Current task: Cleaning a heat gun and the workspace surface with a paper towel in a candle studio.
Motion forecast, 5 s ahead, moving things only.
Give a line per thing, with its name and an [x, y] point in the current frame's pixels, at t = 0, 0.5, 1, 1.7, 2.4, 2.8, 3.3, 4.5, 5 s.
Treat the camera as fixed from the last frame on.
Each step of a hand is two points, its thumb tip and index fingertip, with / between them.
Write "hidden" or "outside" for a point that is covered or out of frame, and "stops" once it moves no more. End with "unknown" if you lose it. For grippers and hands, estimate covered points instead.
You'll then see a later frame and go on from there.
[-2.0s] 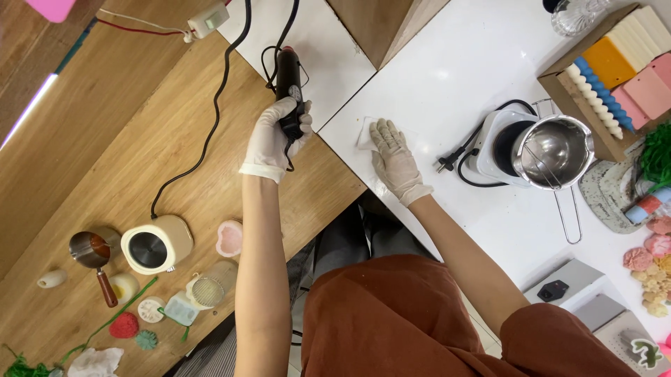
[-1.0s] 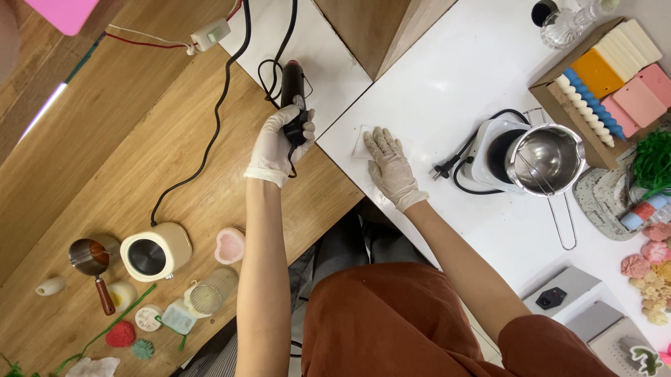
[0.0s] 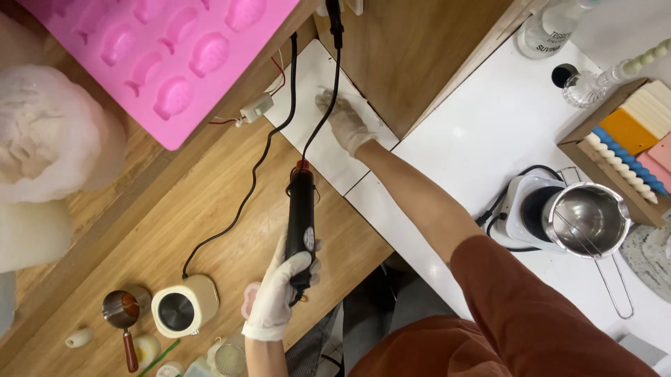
black heat gun with red nozzle: [301, 228] [312, 250] [369, 277] [423, 250] [417, 241] [413, 250] [416, 293] [416, 291] [448, 254]
white paper towel: [325, 99] [349, 209] [474, 252] [456, 275] [453, 318] [449, 327] [459, 315] [525, 314] [535, 329]
left hand: [304, 258]/[302, 225] [305, 293]/[310, 247] [358, 322]/[367, 283] [445, 315]/[429, 271] [433, 316]/[412, 250] [437, 322]/[418, 264] [417, 324]/[406, 278] [422, 315]/[420, 269] [454, 275]/[439, 245]
right hand: [339, 130]/[312, 114] [364, 207]/[337, 195] [484, 258]/[472, 244] [485, 281]/[457, 263] [481, 333]/[470, 319] [474, 366]/[456, 324] [471, 313]/[461, 292] [526, 311]/[529, 299] [537, 328]/[542, 316]

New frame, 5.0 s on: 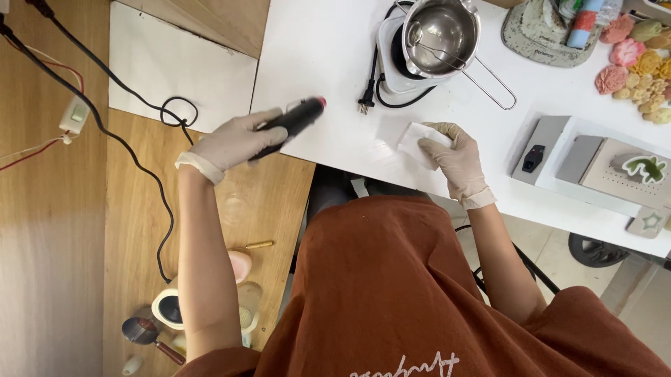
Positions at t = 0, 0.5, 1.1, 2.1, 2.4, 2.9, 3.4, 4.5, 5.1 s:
black heat gun with red nozzle: [285, 126] [323, 103] [369, 128] [383, 130] [350, 110] [310, 81] outside [304, 9] [326, 27]
white paper towel: [421, 143] [445, 158] [489, 161] [420, 180] [500, 124] [435, 135] [403, 145] [392, 134] [421, 145]
left hand: [287, 139]/[286, 122] [301, 120]/[316, 76] [342, 141]/[353, 120] [377, 142]/[372, 121] [344, 127]/[338, 93] [306, 94]/[289, 84] outside/[299, 16] outside/[311, 24] [312, 21]/[325, 41]
right hand: [420, 142]/[424, 129] [440, 155]/[441, 144] [492, 158]/[497, 149] [425, 184]/[417, 178] [484, 135]/[489, 123] [437, 144]/[434, 127] [409, 154]/[403, 136] [401, 143]/[392, 127] [426, 147]/[414, 135]

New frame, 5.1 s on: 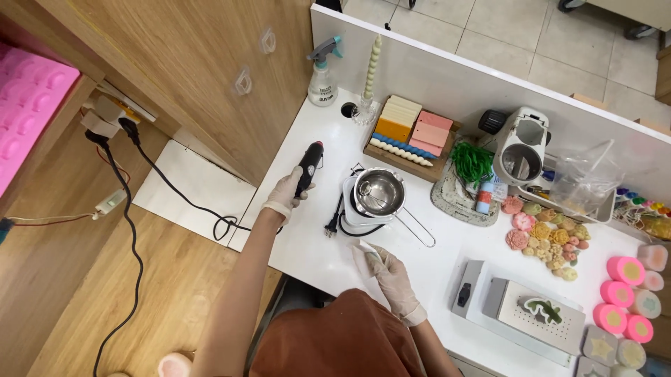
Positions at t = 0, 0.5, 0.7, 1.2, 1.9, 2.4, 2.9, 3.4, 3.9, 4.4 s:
black heat gun with red nozzle: [308, 170] [322, 160] [321, 154] [325, 148] [318, 145] [321, 150] [316, 150] [311, 162] [312, 159] [308, 157]
white paper towel: [367, 256] [363, 243] [357, 241] [340, 245] [332, 227] [360, 207] [397, 112] [422, 134] [442, 151] hidden
pale green twisted candle: [372, 68] [372, 68] [372, 68] [372, 68] [372, 68] [372, 68] [372, 68] [378, 67] [407, 115] [403, 125]
left hand: [299, 165]/[308, 178] [312, 156]/[320, 169] [311, 149]/[320, 163] [314, 143]/[324, 157] [305, 140]/[317, 153] [309, 141]/[318, 160] [301, 150]/[311, 165] [297, 165]/[305, 174] [295, 161]/[305, 172] [294, 157]/[304, 171]
right hand: [369, 257]/[363, 248] [369, 252]/[365, 238] [358, 250]/[358, 233] [340, 253]/[349, 237] [340, 231]/[331, 218] [370, 212]/[357, 198] [384, 94]/[402, 82] [380, 58]/[394, 65] [439, 129]/[437, 135] [429, 151]/[434, 148]

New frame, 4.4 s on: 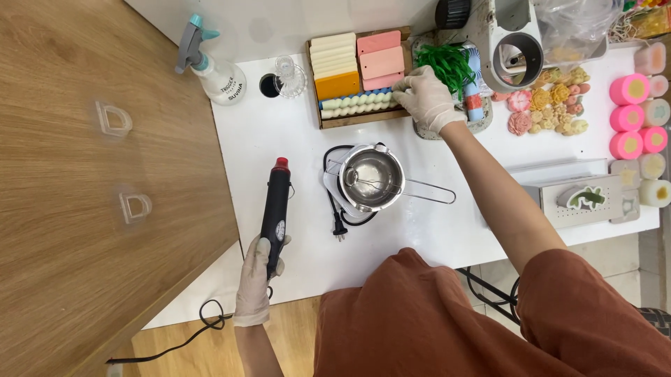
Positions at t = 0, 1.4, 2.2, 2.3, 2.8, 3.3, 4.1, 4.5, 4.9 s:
black heat gun with red nozzle: [275, 217] [278, 215] [277, 218] [279, 219] [274, 224] [271, 224] [257, 225] [262, 222] [265, 219]
white paper towel: hidden hidden hidden hidden [319, 38] hidden hidden [399, 98] [394, 97]
pale green twisted candle: [359, 101] [371, 76] stops
blue twisted candle: [356, 96] [348, 103] [331, 75] [322, 66] [287, 24] [281, 51] [285, 46] stops
left hand: [263, 239]/[279, 231] [264, 239]/[280, 230] [264, 242]/[279, 232] [265, 243]/[279, 234] [260, 251]/[276, 238] [258, 250]/[272, 236] [245, 246]/[267, 241] [244, 243]/[266, 240] [247, 239]/[268, 235]
right hand: [394, 98]/[397, 88] [370, 117]/[362, 94] [348, 85]/[346, 68] [343, 67]/[340, 53] [299, 56]/[295, 47] [291, 98]/[285, 90] [401, 75]/[407, 54] [381, 89]/[421, 56] [377, 88]/[415, 57]

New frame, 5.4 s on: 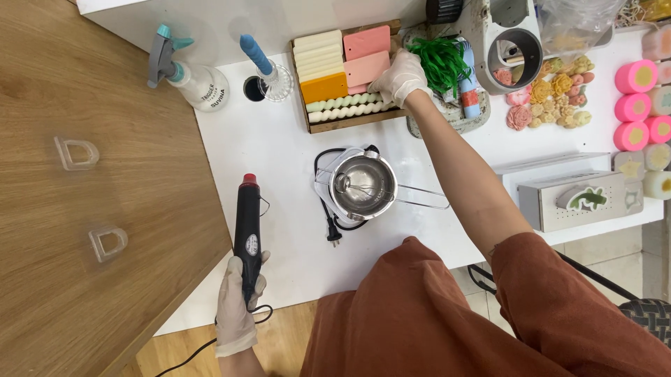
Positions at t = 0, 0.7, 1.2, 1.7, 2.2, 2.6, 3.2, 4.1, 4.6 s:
pink wax tablet: [366, 70] [365, 66] [364, 60] [371, 54] stops
orange wax tablet: [324, 88] [324, 88] [324, 88] [324, 88] [333, 84] [369, 69] [378, 70] stops
right hand: [369, 93]/[397, 63] [371, 62]/[376, 55] [370, 65]/[390, 16] [331, 100]/[349, 95] [348, 89]/[350, 75] [382, 71]/[384, 57] [329, 76]/[323, 29] [322, 77]/[321, 34] [322, 92]/[317, 55]

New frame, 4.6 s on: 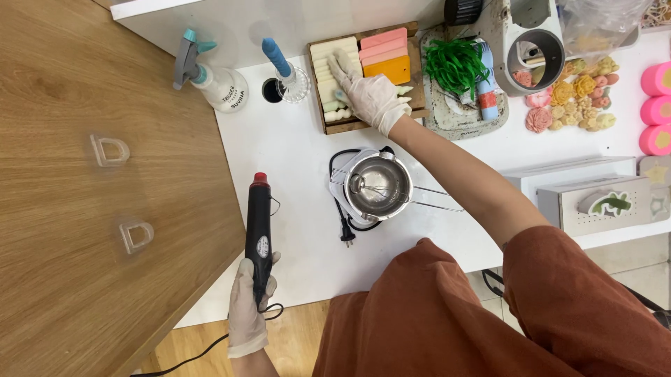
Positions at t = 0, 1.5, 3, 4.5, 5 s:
black heat gun with red nozzle: [259, 239] [254, 243] [262, 293] hidden [243, 280]
white paper towel: hidden [394, 81] [307, 229] [243, 197] [267, 139]
left hand: [241, 263]/[264, 253] [238, 269]/[262, 263] [247, 322]/[284, 308] unknown
right hand: [336, 93]/[332, 56] [375, 84]/[406, 42] [321, 235]/[299, 227] [263, 210]/[238, 200] [285, 154]/[263, 135]

